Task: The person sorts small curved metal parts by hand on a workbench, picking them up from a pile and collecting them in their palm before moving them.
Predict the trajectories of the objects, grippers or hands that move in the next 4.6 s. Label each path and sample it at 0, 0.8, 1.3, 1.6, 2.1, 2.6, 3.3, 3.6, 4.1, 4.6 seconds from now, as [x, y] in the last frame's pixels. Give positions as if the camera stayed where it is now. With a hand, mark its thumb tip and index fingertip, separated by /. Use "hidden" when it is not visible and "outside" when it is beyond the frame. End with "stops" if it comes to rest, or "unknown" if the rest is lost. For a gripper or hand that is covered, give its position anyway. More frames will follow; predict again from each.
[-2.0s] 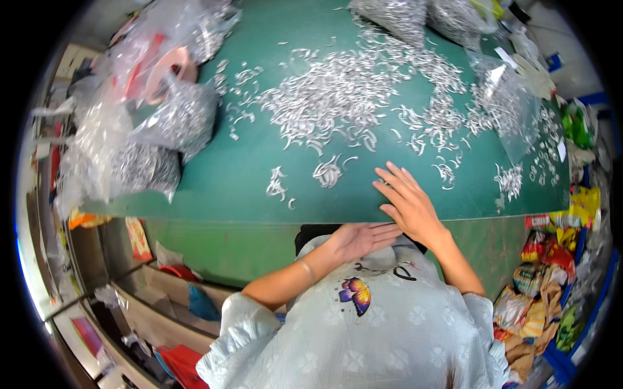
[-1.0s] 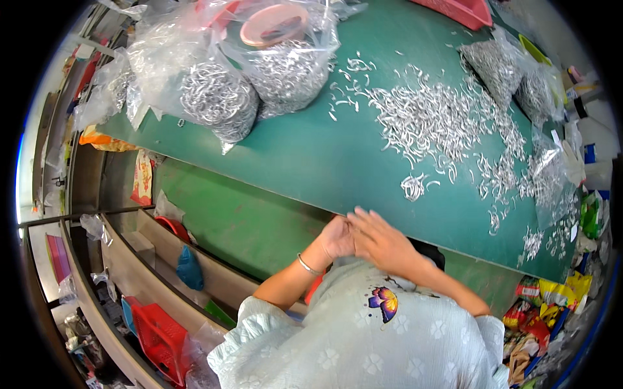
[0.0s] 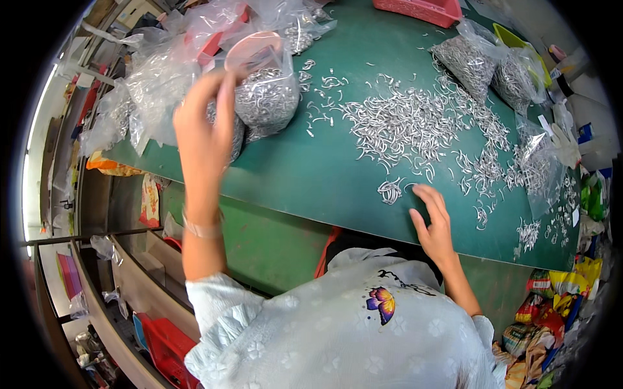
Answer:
dense bunch of curved metal parts: [390, 191] [374, 214] [373, 219] [373, 217] [372, 214] [309, 195] [191, 162] [167, 104] hidden hidden
left hand: [253, 98]/[254, 96] [362, 216]/[396, 239] [358, 217]/[396, 232] [356, 214]/[397, 231] [361, 215]/[400, 231] [364, 227]/[389, 232] [181, 128]/[197, 157] [160, 87]/[166, 102] [374, 162]/[381, 128] [360, 153]/[367, 145]
right hand: [410, 210]/[412, 192] [372, 221]/[372, 185] [374, 236]/[367, 203] [365, 238]/[354, 206] [378, 220]/[372, 191] [368, 275]/[357, 248] [402, 224]/[398, 219] [399, 223]/[395, 217] [380, 168]/[384, 137] [437, 175]/[434, 162]

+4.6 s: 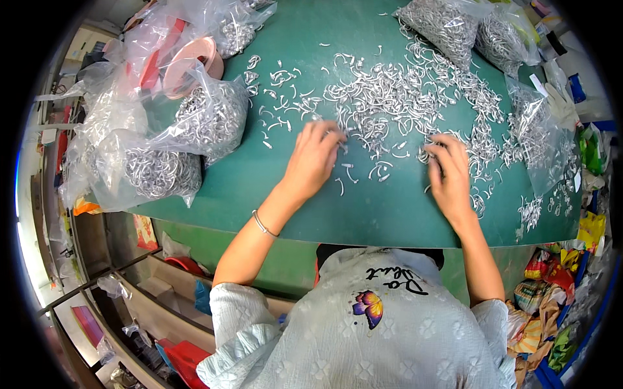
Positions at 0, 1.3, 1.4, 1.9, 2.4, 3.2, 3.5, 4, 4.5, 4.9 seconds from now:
large pile of curved metal parts: [385, 97] [365, 99] stops
single curved metal part: hidden hidden hidden hidden hidden [340, 179] [307, 195] [316, 197] [314, 207] [356, 209]
left hand: [334, 149]/[341, 140] [347, 200]/[351, 178] [350, 202]/[358, 180] [377, 214]/[377, 196] [321, 204]/[318, 190] [333, 184]/[328, 178] [306, 202]/[300, 190] [317, 201]/[313, 195] [311, 211]/[308, 205] [349, 215]/[352, 206]
right hand: [427, 163]/[422, 149] [386, 191]/[379, 173] [384, 184]/[381, 163] [350, 174]/[338, 154] [359, 180]/[353, 161] [365, 172]/[363, 166] [365, 177]/[364, 168] [368, 186]/[364, 178] [328, 214]/[322, 205] [391, 193]/[389, 176]

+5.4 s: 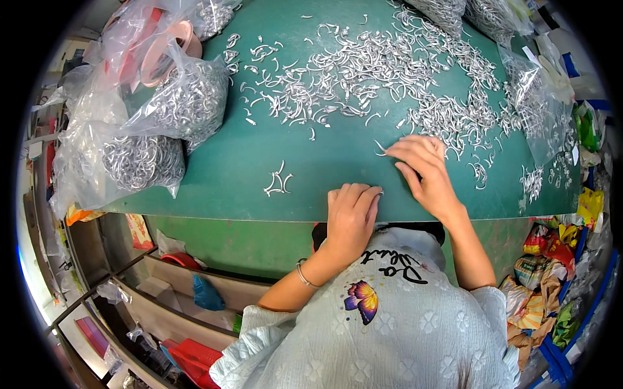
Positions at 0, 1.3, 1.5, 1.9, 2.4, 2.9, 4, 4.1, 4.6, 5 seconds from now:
single curved metal part: [380, 193] [352, 168] [345, 172] [339, 173] [357, 169] [368, 153] hidden hidden [379, 190] [370, 194]
few curved metal parts: [381, 149] [393, 169] [394, 177] [451, 193] [524, 184] hidden hidden hidden hidden hidden
left hand: [373, 199]/[376, 188] [348, 172]/[347, 162] [341, 177]/[341, 168] [332, 178]/[333, 171] [352, 174]/[356, 167] [362, 159]/[368, 147] [354, 175]/[360, 163] [353, 174]/[357, 163] [369, 197]/[373, 188] [362, 202]/[363, 194]
right hand: [404, 162]/[400, 154] [399, 170]/[403, 161] [398, 186]/[403, 172] [447, 199]/[454, 195] [509, 179]/[520, 177] [403, 176]/[402, 158] [429, 166]/[433, 160] [410, 183]/[413, 178] [409, 167]/[413, 160] [402, 187]/[405, 180]

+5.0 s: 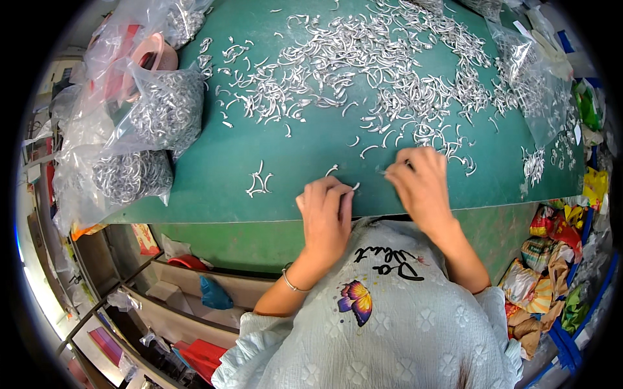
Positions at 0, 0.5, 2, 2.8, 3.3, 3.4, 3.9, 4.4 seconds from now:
single curved metal part: [355, 187] [322, 185] [350, 202] [336, 199] [345, 204] [346, 203] [341, 227] [341, 184]
few long curved metal parts: hidden [334, 173] [339, 180] [340, 179] [341, 178] [341, 178] [317, 174] [287, 178]
left hand: [349, 195]/[348, 188] [318, 193]/[315, 187] [343, 211]/[345, 200] [330, 208]/[331, 200] [340, 210]/[339, 202] [339, 211]/[339, 204] [330, 230]/[332, 226] [335, 195]/[335, 187]
right hand: [389, 177]/[391, 170] [357, 193]/[354, 179] [400, 173]/[402, 168] [361, 188]/[364, 174] [375, 177]/[378, 163] [372, 175]/[374, 160] [327, 195]/[319, 178] [371, 175]/[364, 161]

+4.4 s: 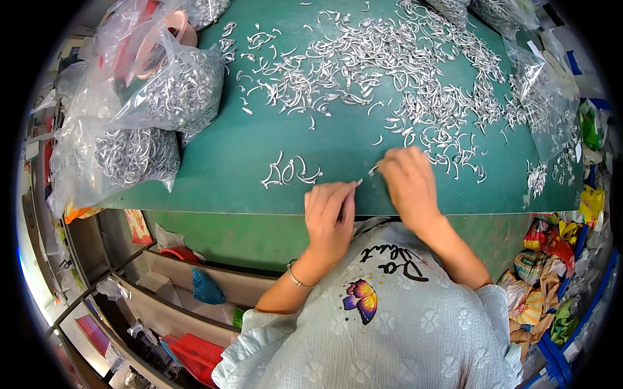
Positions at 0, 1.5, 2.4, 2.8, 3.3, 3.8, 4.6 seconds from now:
single curved metal part: [358, 182] [375, 189] [377, 185] [383, 181] [387, 182] [387, 186] hidden
left hand: [351, 193]/[353, 184] [366, 192]/[373, 183] [366, 192]/[374, 182] [374, 186]/[381, 176] [376, 189]/[383, 178] [383, 192]/[389, 174] [385, 197]/[386, 170]
right hand: [387, 175]/[382, 161] outside [456, 141]/[457, 132] [405, 145]/[400, 127] [416, 136]/[422, 126] [402, 176]/[403, 169] [408, 171]/[408, 159]

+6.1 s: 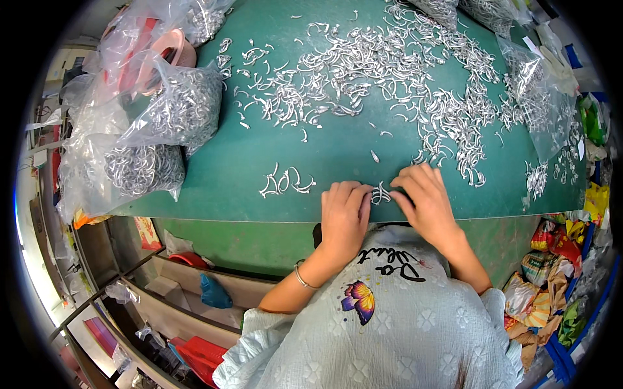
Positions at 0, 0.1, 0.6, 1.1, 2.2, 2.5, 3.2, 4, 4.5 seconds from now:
loose group of curved metal parts: hidden hidden hidden hidden hidden hidden [395, 165] [392, 180] [409, 190]
left hand: [366, 198]/[368, 187] [365, 198]/[367, 187] [380, 203]/[377, 194] [319, 189]/[312, 184] [343, 213]/[339, 205] [349, 218]/[347, 207] [365, 205]/[365, 193] [389, 211]/[394, 198] [392, 207]/[399, 183]
right hand: [396, 192]/[397, 185] [396, 193]/[397, 186] [405, 186]/[409, 181] [356, 184]/[358, 181] [355, 179]/[353, 167] [332, 185]/[327, 166] [415, 180]/[412, 173] [412, 195]/[409, 184] [418, 191]/[417, 176]

